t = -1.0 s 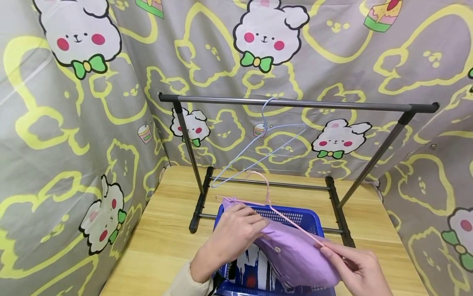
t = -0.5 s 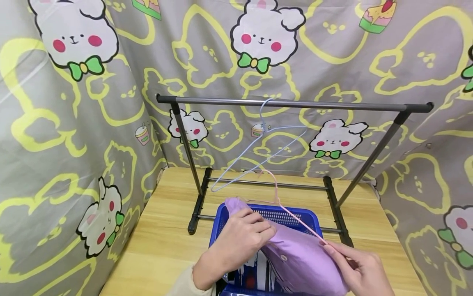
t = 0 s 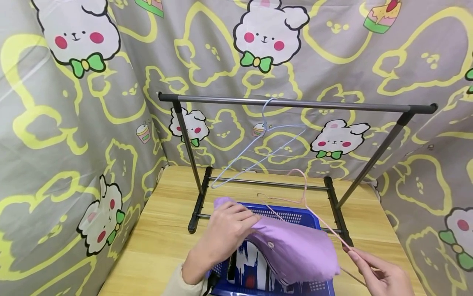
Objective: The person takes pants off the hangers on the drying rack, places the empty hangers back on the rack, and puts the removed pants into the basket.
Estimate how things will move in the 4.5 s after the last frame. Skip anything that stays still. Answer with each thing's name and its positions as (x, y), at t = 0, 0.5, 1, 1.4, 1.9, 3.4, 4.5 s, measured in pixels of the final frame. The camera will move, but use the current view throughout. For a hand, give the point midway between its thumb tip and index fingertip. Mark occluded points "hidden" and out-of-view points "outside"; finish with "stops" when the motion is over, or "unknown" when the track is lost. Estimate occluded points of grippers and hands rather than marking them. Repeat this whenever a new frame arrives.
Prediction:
pink hanger: (307, 224) (324, 218) (338, 209) (346, 203) (352, 189) (355, 161) (353, 159)
right hand: (353, 252) (370, 251) (384, 248) (393, 246) (394, 232) (387, 198) (379, 210)

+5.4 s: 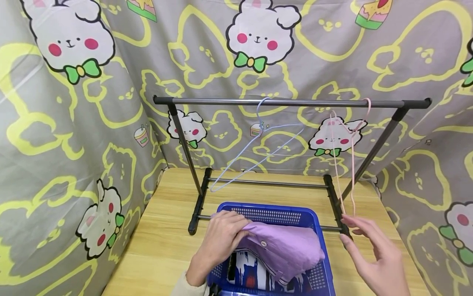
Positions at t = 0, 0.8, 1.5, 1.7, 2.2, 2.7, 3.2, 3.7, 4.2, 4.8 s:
purple pants: (276, 247) (275, 249) (272, 250) (274, 245) (273, 218) (272, 219) (268, 233) (265, 247) (265, 249) (265, 251)
left hand: (253, 230) (260, 232) (262, 238) (260, 236) (256, 221) (255, 225) (252, 243) (252, 251) stops
right hand: (344, 228) (291, 247) (296, 241) (299, 237) (297, 224) (288, 228) (288, 247) (281, 256) (279, 259) (276, 262)

